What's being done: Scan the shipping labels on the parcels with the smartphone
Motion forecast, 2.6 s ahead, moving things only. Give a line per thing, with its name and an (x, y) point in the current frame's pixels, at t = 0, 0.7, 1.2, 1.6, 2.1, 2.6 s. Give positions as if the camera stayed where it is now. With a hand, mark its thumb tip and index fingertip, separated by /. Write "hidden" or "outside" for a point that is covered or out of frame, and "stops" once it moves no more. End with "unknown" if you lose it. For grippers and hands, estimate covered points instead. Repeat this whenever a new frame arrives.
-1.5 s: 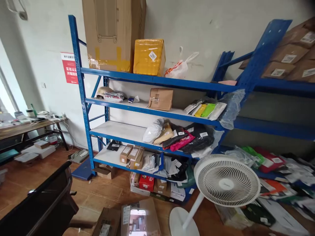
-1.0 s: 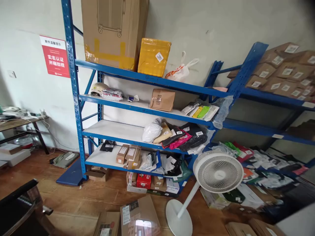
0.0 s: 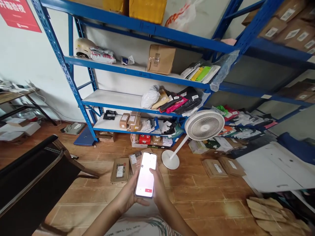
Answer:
left hand: (138, 169)/(146, 169) (135, 170)/(139, 167) (138, 179)/(137, 166) (139, 179)/(141, 166) (139, 186)/(142, 166) (137, 191)/(140, 167)
right hand: (150, 168)/(149, 161) (148, 176)/(144, 167) (148, 179)/(144, 170) (146, 184)/(146, 169) (150, 183)/(146, 169) (149, 178)/(146, 169)

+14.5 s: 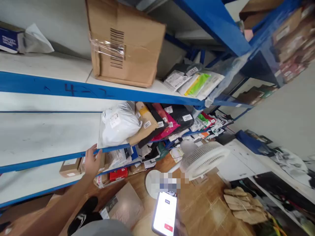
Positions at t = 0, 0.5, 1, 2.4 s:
smartphone: (165, 211) outside outside hidden
left hand: (102, 150)/(97, 145) outside outside unknown
right hand: (175, 216)/(169, 205) outside outside unknown

